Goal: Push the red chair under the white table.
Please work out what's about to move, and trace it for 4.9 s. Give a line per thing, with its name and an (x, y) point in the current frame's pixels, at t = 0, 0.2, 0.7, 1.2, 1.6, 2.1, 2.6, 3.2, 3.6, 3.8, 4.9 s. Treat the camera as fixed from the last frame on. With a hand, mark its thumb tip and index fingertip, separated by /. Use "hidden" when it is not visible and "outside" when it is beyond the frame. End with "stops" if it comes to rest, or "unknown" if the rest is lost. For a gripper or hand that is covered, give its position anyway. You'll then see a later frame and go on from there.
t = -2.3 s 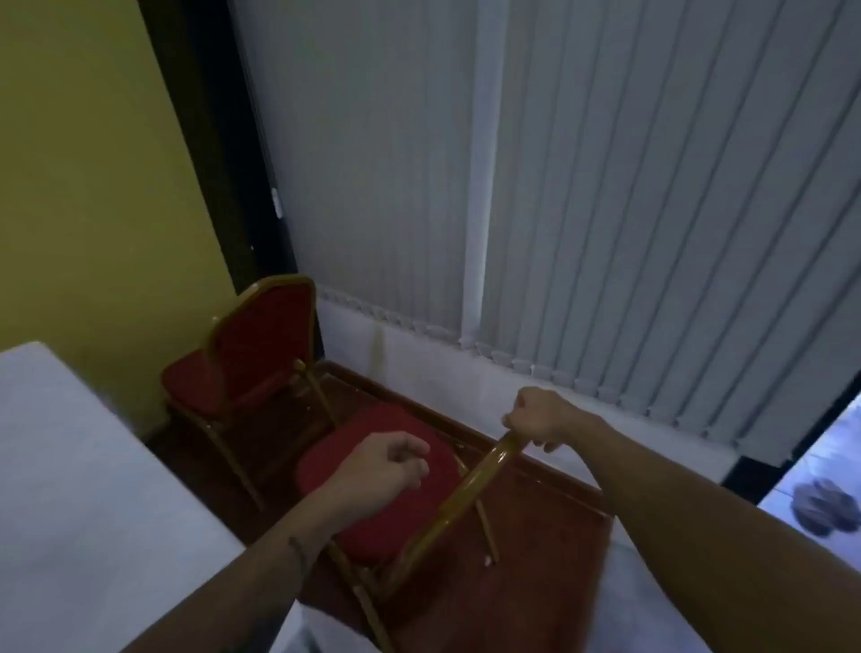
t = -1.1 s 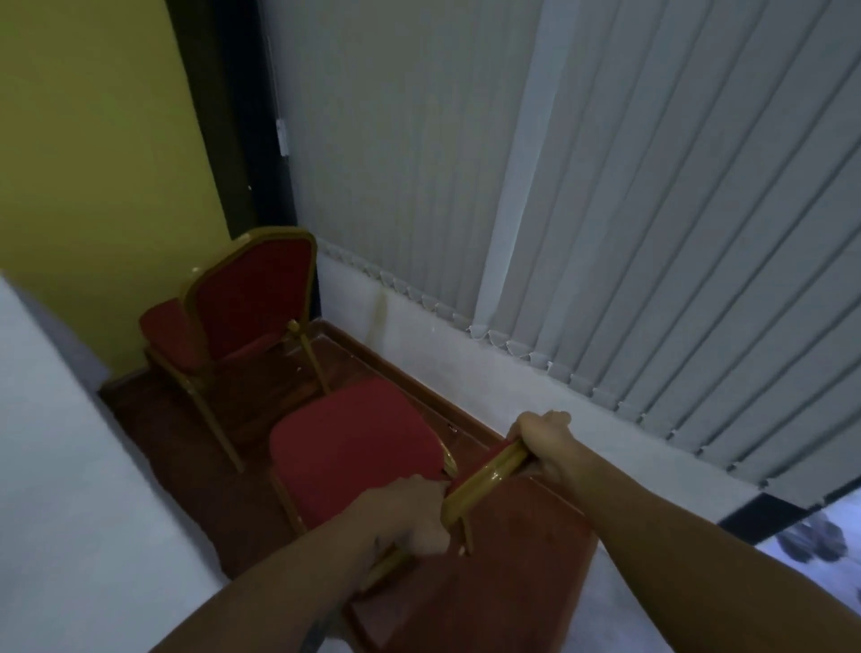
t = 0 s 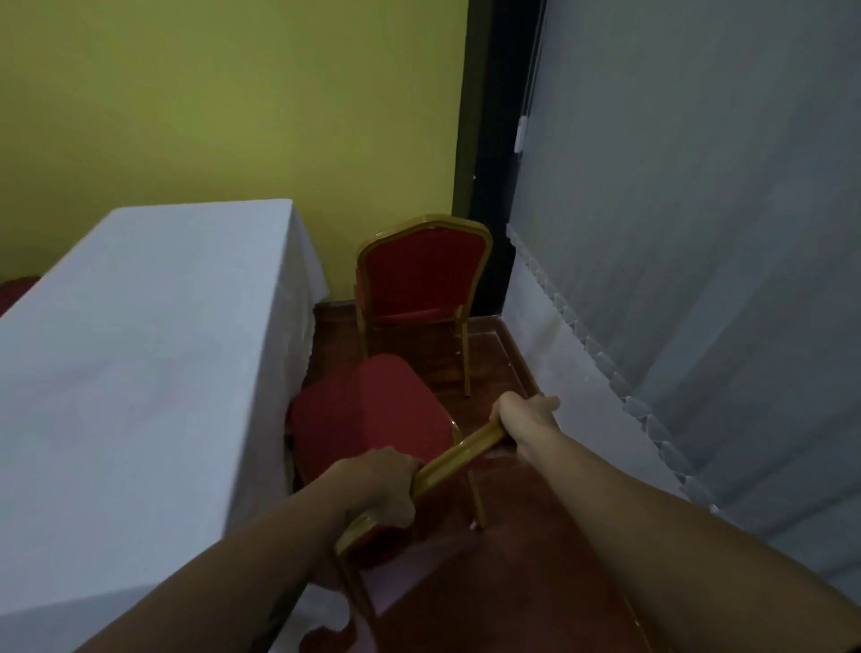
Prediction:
red chair with gold frame: (397, 442) (415, 441) (470, 451) (482, 479) (471, 468) (430, 447) (414, 414) (364, 393) (390, 369) (399, 332) hidden
left hand: (406, 517)/(421, 486) (423, 494)/(427, 470) (459, 484)/(465, 485) (471, 529)/(478, 546) (494, 503)/(509, 518) (465, 464)/(479, 478) (445, 425)/(461, 440) (394, 396)/(412, 414) (390, 341)/(395, 358) (404, 271)/(398, 278) (423, 231)/(418, 237)
right hand: (496, 420)/(534, 398) (498, 410)/(525, 392) (536, 396)/(548, 374) (536, 411)/(550, 400) (537, 387)/(528, 375) (489, 353)/(486, 347) (456, 323)/(448, 319) (399, 300)/(394, 299) (416, 266)/(421, 275) (457, 244)/(463, 253) (463, 226)/(476, 237)

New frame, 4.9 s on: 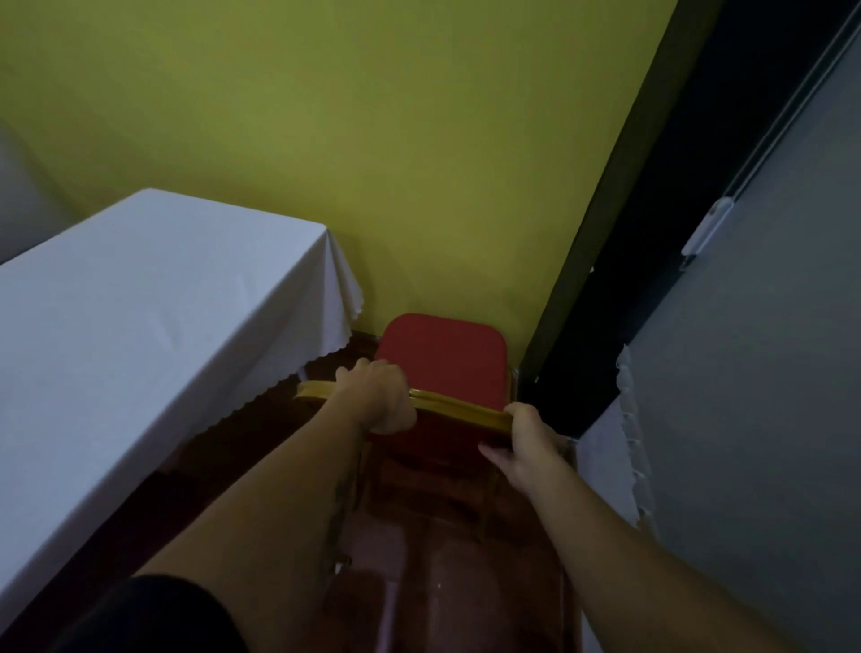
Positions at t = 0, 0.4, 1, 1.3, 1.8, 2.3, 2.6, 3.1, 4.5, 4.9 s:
red chair with gold frame: (437, 404) (430, 410) (414, 415) (419, 419) (384, 407) (342, 406) (342, 396) (347, 401) (313, 381) (291, 361)
left hand: (399, 413)/(395, 411) (399, 418)/(397, 413) (358, 454)/(376, 440) (382, 467)/(390, 458) (396, 471)/(391, 457) (411, 453)/(397, 442) (413, 434)/(403, 424) (431, 418)/(419, 403) (374, 393)/(364, 368) (326, 383)/(318, 365)
right hand: (499, 407)/(527, 418) (453, 400)/(471, 408) (449, 395)/(487, 412) (469, 418)/(514, 414) (457, 379)/(464, 374) (432, 353)/(436, 346) (431, 338)/(433, 331) (440, 329)/(441, 327) (388, 307)/(389, 306) (348, 300)/(355, 297)

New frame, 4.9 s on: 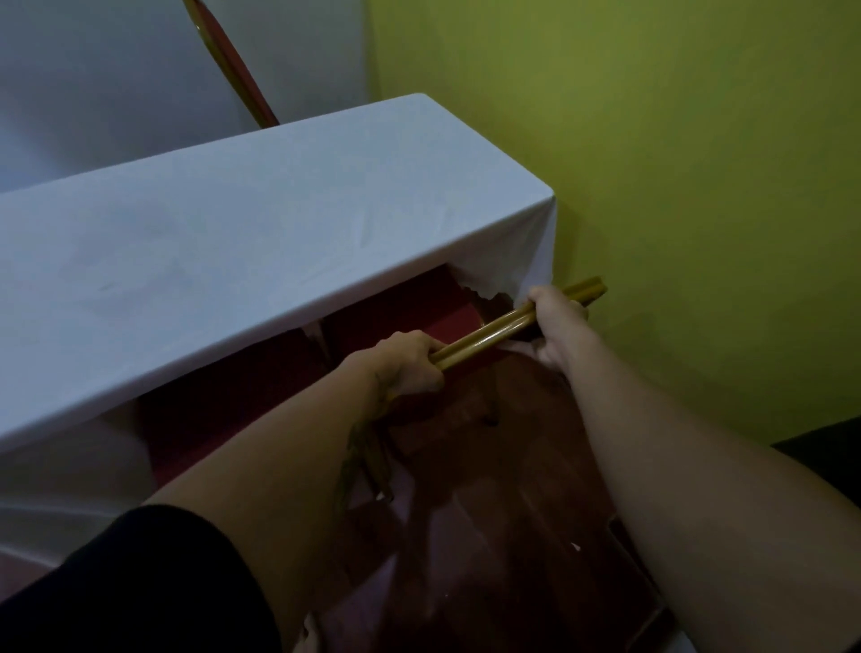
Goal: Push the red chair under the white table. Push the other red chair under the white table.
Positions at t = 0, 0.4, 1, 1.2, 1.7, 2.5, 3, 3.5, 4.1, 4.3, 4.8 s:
red chair with gold frame: (430, 330) (429, 341) (428, 348) (437, 344) (448, 359) (102, 123) stops
left hand: (441, 380)/(449, 353) (476, 393)/(478, 357) (473, 393)/(483, 373) (489, 394)/(500, 371) (432, 409)/(442, 383) outside outside outside outside outside outside
right hand: (520, 306)/(533, 303) (540, 312)/(541, 310) (555, 323)/(548, 321) (569, 323)/(563, 321) (549, 343)/(579, 324) outside outside outside outside outside outside

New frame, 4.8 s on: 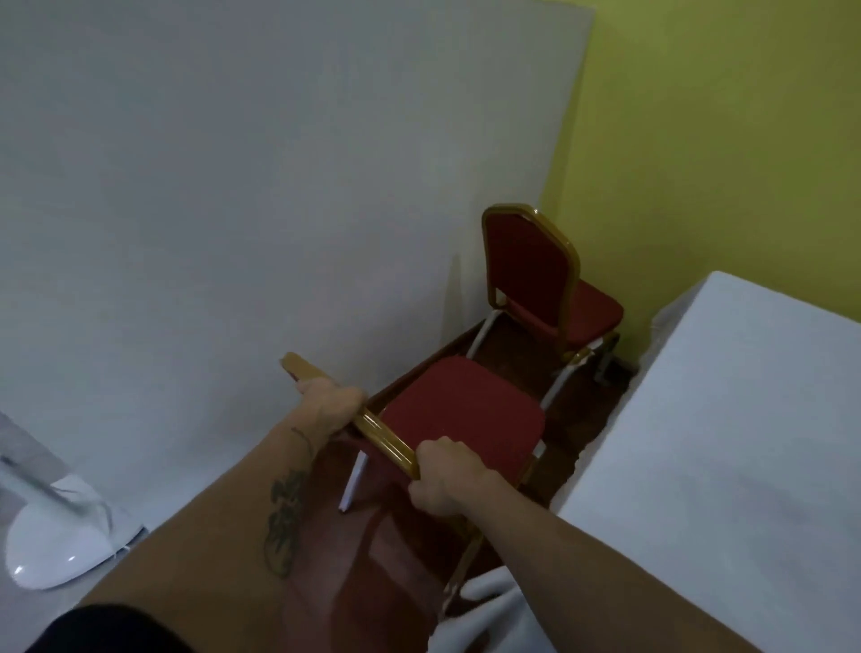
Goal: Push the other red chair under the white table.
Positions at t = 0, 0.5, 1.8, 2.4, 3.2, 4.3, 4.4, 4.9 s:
red chair with white-wrapped legs: (424, 431) (442, 419) (489, 417) (493, 423) (525, 416) (551, 373) stops
red chair with white-wrapped legs: (545, 299) (545, 299) (545, 299) (545, 299) (545, 299) (546, 273) (547, 278) (546, 287)
left hand: (364, 395)/(328, 396) (382, 352)/(362, 341) (462, 323)/(457, 300) (475, 313)/(477, 290) (519, 306)/(520, 285) (517, 210)/(535, 211) (518, 215)/(528, 221) (520, 212)/(532, 229)
right hand: (415, 483)/(424, 469) (382, 437)/(399, 433) (425, 392)/(436, 394) (421, 374)/(437, 383) (469, 343)/(494, 365) (547, 230)/(569, 220) (546, 232)/(568, 221) (545, 246)/(560, 240)

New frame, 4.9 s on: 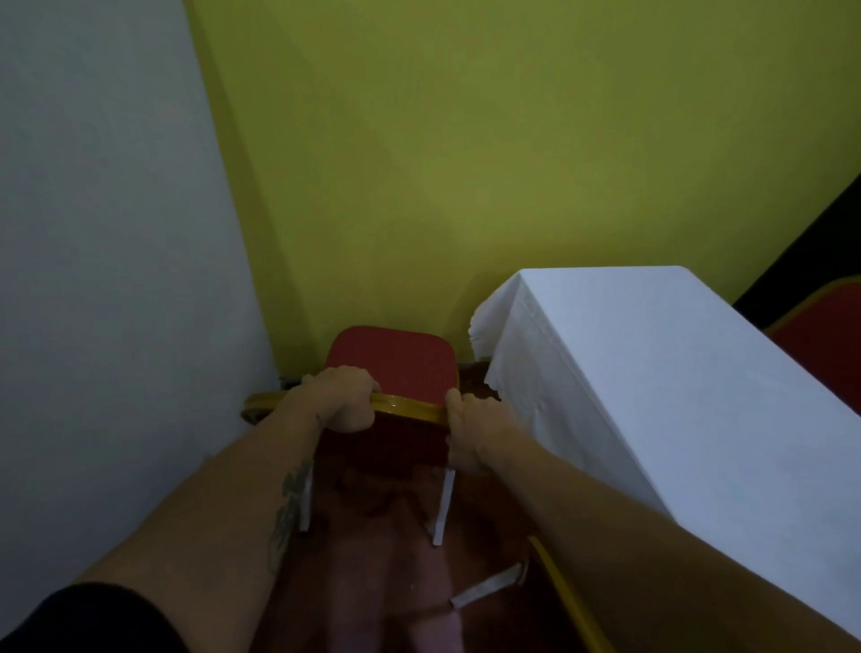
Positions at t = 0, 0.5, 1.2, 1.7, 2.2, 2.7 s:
red chair with white-wrapped legs: (383, 407) (411, 408) (412, 427) (415, 445) (439, 423) (494, 410)
left hand: (359, 415)/(381, 409) (327, 387)/(340, 352) (343, 384)/(288, 361) (343, 387)/(321, 359) (392, 359)/(354, 325) (473, 354)/(423, 310)
right hand: (446, 444)/(452, 411) (406, 460)/(414, 431) (374, 471)/(395, 459) (329, 481)/(368, 447) (374, 444)/(405, 418) (469, 437)/(489, 406)

